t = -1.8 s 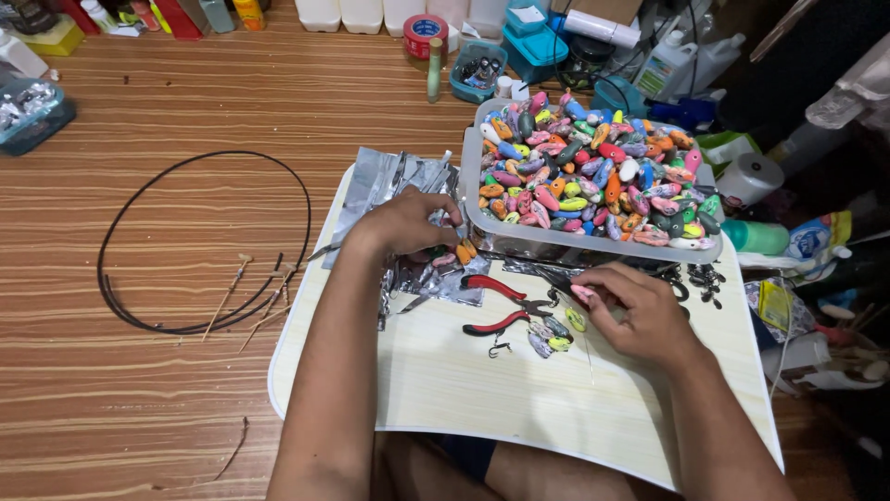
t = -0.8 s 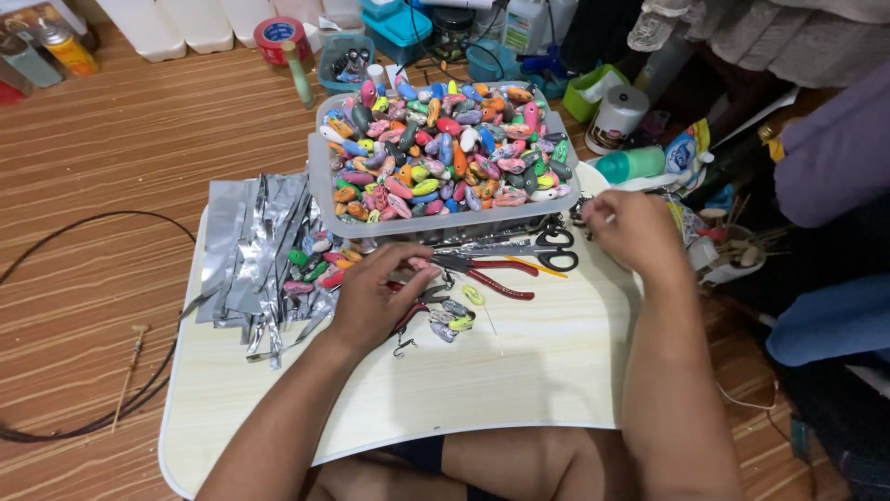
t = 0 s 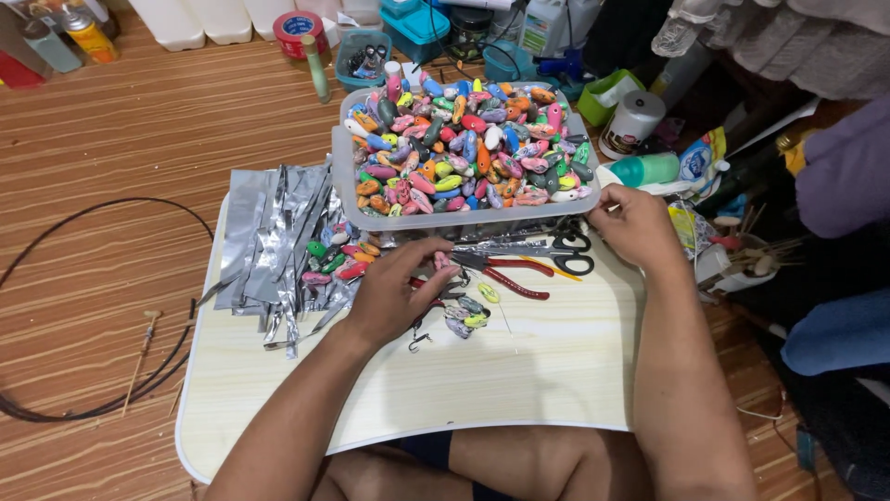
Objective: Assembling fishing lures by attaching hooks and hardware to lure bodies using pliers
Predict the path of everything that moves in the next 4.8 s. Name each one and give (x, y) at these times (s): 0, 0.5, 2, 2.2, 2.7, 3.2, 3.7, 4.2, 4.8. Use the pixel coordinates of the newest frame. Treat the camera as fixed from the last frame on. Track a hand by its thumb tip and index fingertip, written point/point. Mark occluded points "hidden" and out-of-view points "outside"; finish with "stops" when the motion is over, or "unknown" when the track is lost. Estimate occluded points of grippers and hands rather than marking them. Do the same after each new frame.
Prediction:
pink lure body: (444, 262) (442, 260) (429, 270) (434, 263) (433, 268) (425, 270) stops
black fishing hook with swivel: hidden hidden hidden hidden (518, 249) (479, 255) (469, 254) (464, 257) (463, 272)
left hand: (450, 274)/(451, 247) (450, 273)/(450, 248) (449, 268)/(455, 244) (449, 267)/(454, 236) (448, 268)/(464, 233) (455, 266)/(460, 252) (450, 259)/(459, 252) (446, 255)/(450, 253) (451, 269)/(455, 263)
right hand: (598, 215)/(597, 214) (592, 235)/(588, 232) (598, 243)/(586, 233) (599, 249)/(586, 246) (530, 251)/(527, 233) (496, 254)/(498, 248) (489, 255)/(492, 250) (476, 263)/(480, 259) (475, 272)/(475, 273)

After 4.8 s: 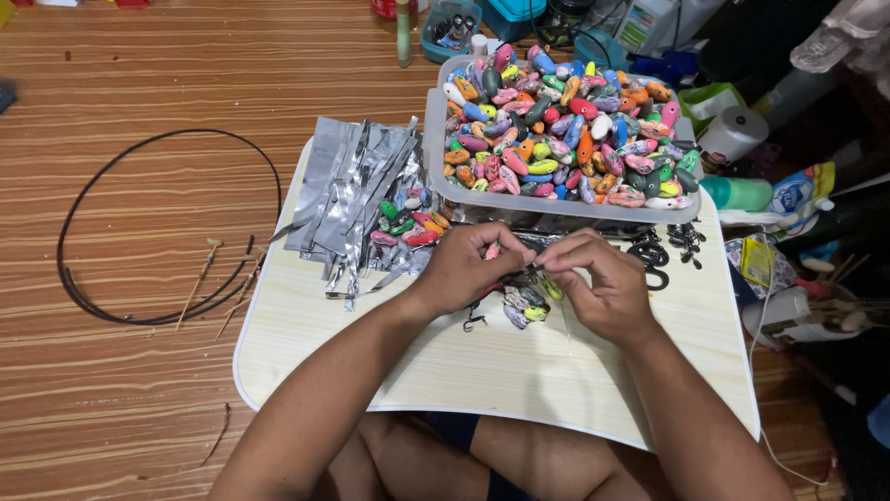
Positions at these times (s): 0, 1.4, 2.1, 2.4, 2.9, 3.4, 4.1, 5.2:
pink lure body: (492, 252) (496, 247) (485, 238) (495, 248) (500, 261) (481, 238) (473, 233) hidden
black fishing hook with swivel: (535, 266) (544, 248) (539, 244) (549, 250) (550, 256) (533, 242) (521, 259) (548, 265)
left hand: (523, 260)/(529, 255) (525, 252)/(524, 250) (520, 236)/(521, 225) (525, 257)/(537, 225) (535, 267)/(552, 240) (519, 244)/(519, 231) (515, 254)/(508, 219) (488, 257)/(493, 234)
right hand: (549, 268)/(547, 269) (568, 249)/(577, 246) (562, 249)/(569, 252) (582, 246)/(587, 248) (564, 250)/(573, 251) (595, 238)/(603, 232) (653, 270)/(637, 260) (567, 258)/(571, 261)

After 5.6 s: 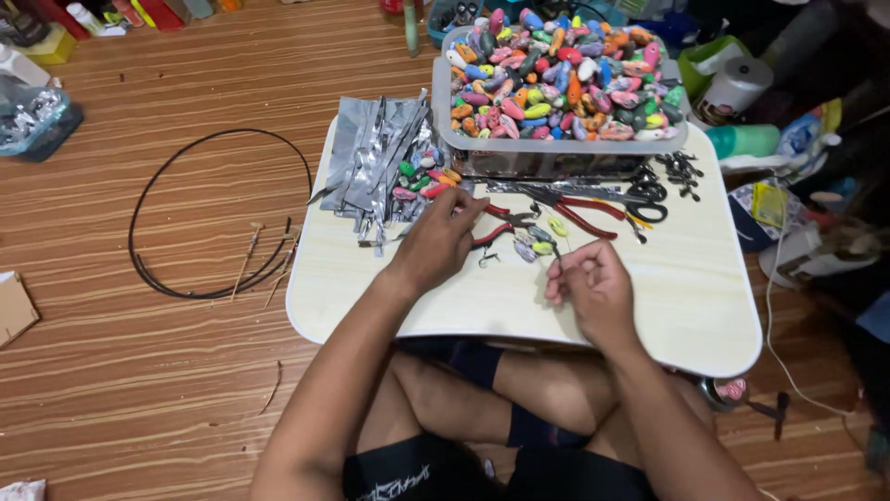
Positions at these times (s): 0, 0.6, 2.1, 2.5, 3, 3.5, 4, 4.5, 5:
small red-and-black pliers: (501, 223) (501, 223) (498, 292) (496, 292) (494, 295) (488, 294) (483, 283) (483, 284) (477, 275)
red-handled long-nose pliers: (567, 206) (567, 206) (567, 206) (567, 206) (567, 206) (567, 206) (562, 203) (644, 241) (570, 316)
black fishing hook with swivel: (558, 256) (553, 268) (538, 286) (535, 286) (533, 288) (528, 288) (522, 281) (522, 284) (516, 266)
left hand: (468, 229)/(488, 205) (500, 245)/(486, 235) (490, 304)/(497, 294) (493, 303)/(493, 309) (494, 305)/(493, 307) (507, 295)/(492, 299) (500, 287)/(481, 289) (501, 287)/(480, 288) (495, 273)/(477, 282)
right hand: (567, 264)/(568, 258) (560, 269)/(560, 268) (546, 291)/(552, 301) (544, 291)/(549, 299) (541, 292)/(548, 299) (584, 240)/(591, 223) (579, 234)/(592, 196) (637, 276)/(619, 270) (585, 321)/(551, 295)

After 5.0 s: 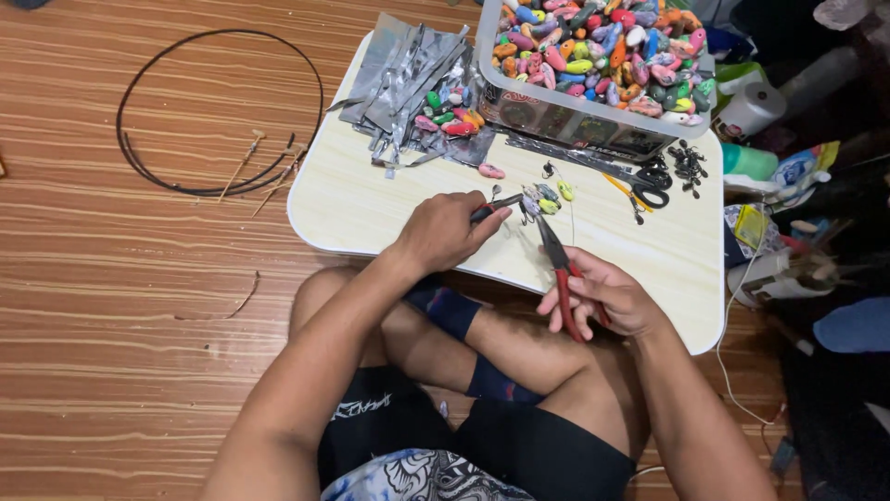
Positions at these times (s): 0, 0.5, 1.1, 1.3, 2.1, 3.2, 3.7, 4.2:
red-handled long-nose pliers: (563, 271) (561, 264) (562, 263) (561, 263) (555, 257) (541, 255) (544, 253) (537, 265)
right hand: (576, 278)/(548, 250) (573, 272)/(548, 228) (569, 271)/(548, 221) (568, 272)/(549, 221) (545, 282)/(547, 212) (534, 267)/(539, 208) (539, 263)/(539, 208) (526, 288)/(533, 213)

